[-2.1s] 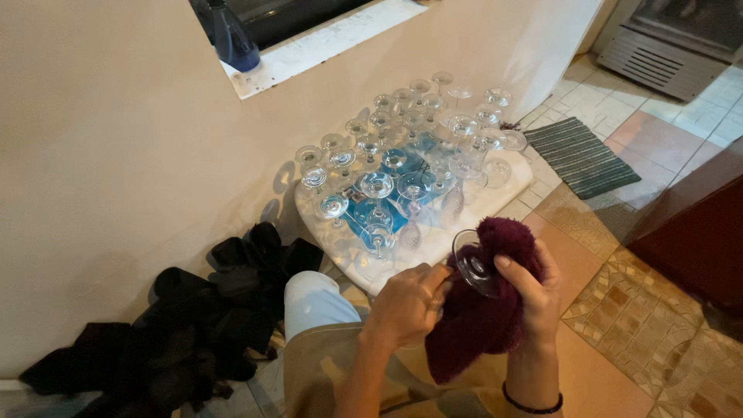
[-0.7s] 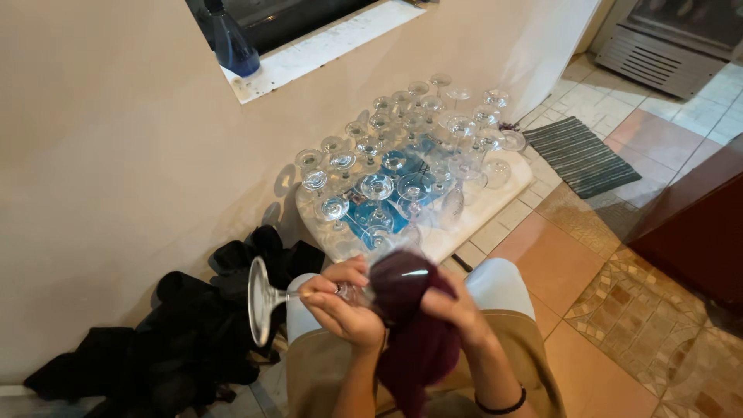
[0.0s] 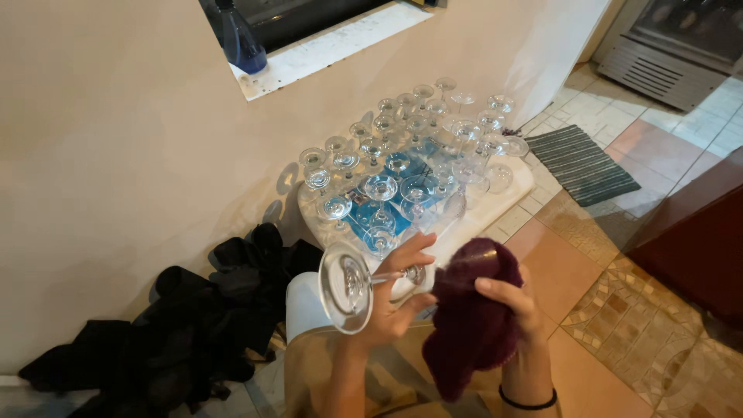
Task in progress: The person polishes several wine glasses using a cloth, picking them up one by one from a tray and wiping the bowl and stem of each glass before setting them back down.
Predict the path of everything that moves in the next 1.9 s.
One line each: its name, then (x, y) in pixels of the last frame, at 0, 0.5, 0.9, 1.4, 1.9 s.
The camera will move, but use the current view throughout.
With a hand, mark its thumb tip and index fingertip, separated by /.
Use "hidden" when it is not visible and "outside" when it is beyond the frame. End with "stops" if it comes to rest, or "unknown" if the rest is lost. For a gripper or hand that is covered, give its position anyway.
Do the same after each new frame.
burgundy cloth: (471, 316) (440, 303) (464, 314) (474, 295) (497, 246)
large wine glass: (416, 276) (384, 261) (425, 256) (436, 258) (415, 158)
left hand: (437, 296)/(434, 259) (411, 273)/(394, 242) (407, 278)/(388, 232) (447, 307)/(428, 203) (412, 205)/(411, 119)
right hand: (479, 285)/(470, 269) (420, 314)/(422, 266) (477, 291)/(465, 250) (488, 273)/(475, 250) (514, 221)/(517, 213)

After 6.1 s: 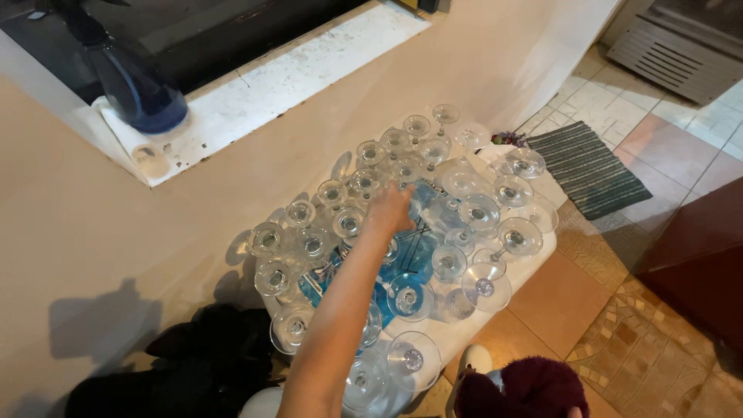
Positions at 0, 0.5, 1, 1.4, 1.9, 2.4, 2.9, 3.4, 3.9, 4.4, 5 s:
burgundy cloth: hidden hidden (512, 393) (521, 367) (505, 345) outside outside outside outside outside outside
small wine glass: (446, 267) (446, 267) (448, 259) (441, 246) (424, 231) (373, 356) outside outside outside outside outside
left hand: (414, 228)/(411, 187) (445, 252)/(446, 227) (447, 278)/(458, 245) (443, 262)/(448, 225) (423, 239)/(412, 195) (334, 399)/(307, 314) outside outside outside outside outside

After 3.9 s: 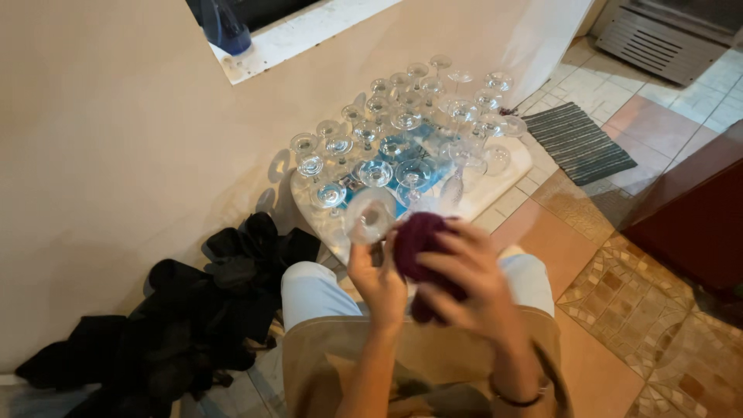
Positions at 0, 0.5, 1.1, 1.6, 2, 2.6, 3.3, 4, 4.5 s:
burgundy cloth: (426, 258) (451, 288) (456, 269) (467, 309) (443, 294) (455, 267) (464, 260) (457, 293) (546, 264)
small wine glass: (389, 235) (397, 240) (401, 238) (417, 271) (408, 259) (404, 233) (427, 229) (462, 242) (429, 260)
left hand: (394, 230)/(382, 218) (403, 237)/(405, 233) (400, 236)/(415, 245) (393, 238)/(405, 254) (378, 228)/(387, 231) (382, 224)/(405, 213) (452, 270)/(421, 206) (460, 280)/(439, 212) (439, 277)/(421, 227)
right hand: (428, 282)/(433, 255) (456, 246)/(450, 227) (449, 279)/(452, 252) (456, 259)/(443, 234) (454, 256)/(456, 228) (449, 248)/(465, 230) (464, 260)/(478, 235) (452, 254)/(472, 252) (534, 267)/(573, 236)

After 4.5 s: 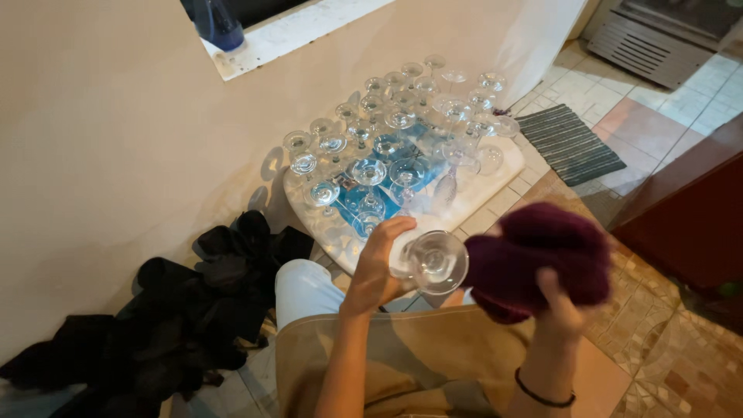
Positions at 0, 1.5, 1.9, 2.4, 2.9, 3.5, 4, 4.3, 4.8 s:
burgundy cloth: (537, 262) (448, 290) (469, 277) (459, 291) (473, 304) (464, 285) (480, 303) (518, 285) (453, 267)
small wine glass: (423, 259) (410, 257) (422, 255) (413, 251) (411, 267) (405, 242) (415, 255) (410, 256) (419, 264)
left hand: (432, 276)/(415, 226) (420, 260)/(416, 230) (418, 258)/(416, 229) (414, 248)/(397, 227) (409, 268)/(399, 231) (413, 247)/(381, 215) (429, 253)/(391, 220) (410, 253)/(385, 218) (438, 282)/(420, 241)
right hand: (526, 265)/(564, 234) (428, 308)/(442, 260) (448, 253)/(454, 248) (436, 286)/(438, 258) (446, 319)/(446, 287) (463, 239)/(458, 229) (464, 276)/(472, 263) (519, 273)/(534, 254) (462, 268)/(470, 236)

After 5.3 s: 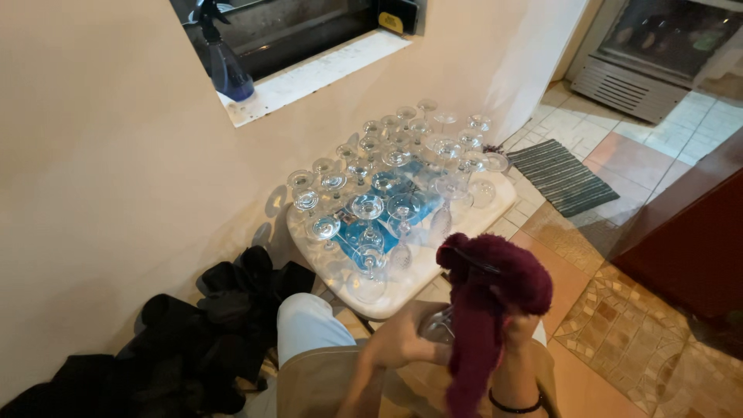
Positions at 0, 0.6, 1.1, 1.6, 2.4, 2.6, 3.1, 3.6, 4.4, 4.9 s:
burgundy cloth: (488, 302) (452, 332) (420, 320) (430, 297) (454, 304) (451, 304) (457, 299) (471, 329) (415, 324) (424, 310)
small wine glass: (447, 313) (435, 291) (384, 265) (389, 266) (355, 268) (375, 277) (392, 294) (389, 285) (378, 284) (399, 274)
left hand: (454, 354)/(463, 331) (434, 339)/(448, 303) (406, 296)/(407, 259) (402, 271)/(414, 256) (346, 261)/(355, 259) (370, 259)/(376, 268) (407, 283)/(397, 282) (389, 267)/(388, 269) (361, 275)/(386, 281) (379, 257)/(396, 253)
right hand: (488, 290)/(496, 268) (448, 288)/(450, 292) (418, 312)/(415, 285) (440, 292)/(443, 270) (470, 278)/(462, 264) (483, 274)/(454, 258) (488, 278)/(476, 252) (519, 322)/(495, 311) (402, 349)/(392, 309) (407, 314)/(415, 297)

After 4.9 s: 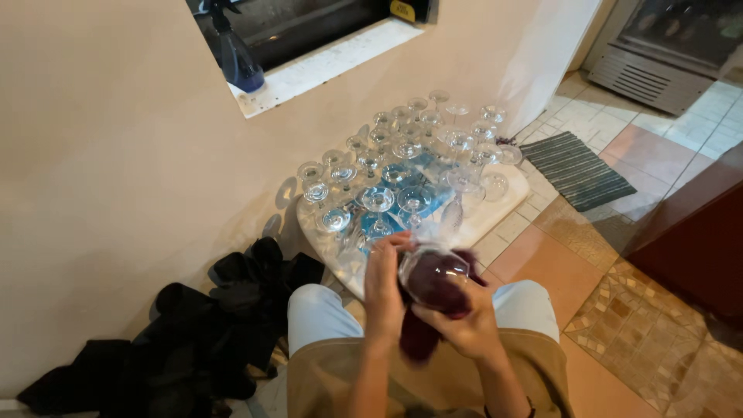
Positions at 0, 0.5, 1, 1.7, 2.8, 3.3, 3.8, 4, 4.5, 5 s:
burgundy cloth: (434, 302) (412, 312) (432, 311) (479, 340) (451, 306) (452, 308) (453, 324) (447, 330) (454, 294) (439, 322)
small wine glass: (409, 265) (381, 270) (396, 266) (385, 265) (407, 287) (405, 284) (400, 298) (400, 299) (404, 275) (390, 293)
left hand: (389, 248)/(406, 244) (366, 261)/(377, 273) (372, 251)/(409, 244) (367, 254)/(390, 254) (404, 271)/(424, 279) (398, 265)/(410, 267) (372, 279)/(391, 285) (377, 288)/(399, 287) (375, 262)/(398, 264) (348, 280)/(376, 289)
right hand: (416, 306)/(425, 288) (422, 358)/(400, 313) (417, 312)/(421, 288) (468, 338)/(468, 328) (455, 307)/(440, 265) (449, 314)/(438, 284) (458, 287)/(435, 262) (454, 283)/(433, 263) (443, 307)/(438, 285) (441, 269)/(424, 272)

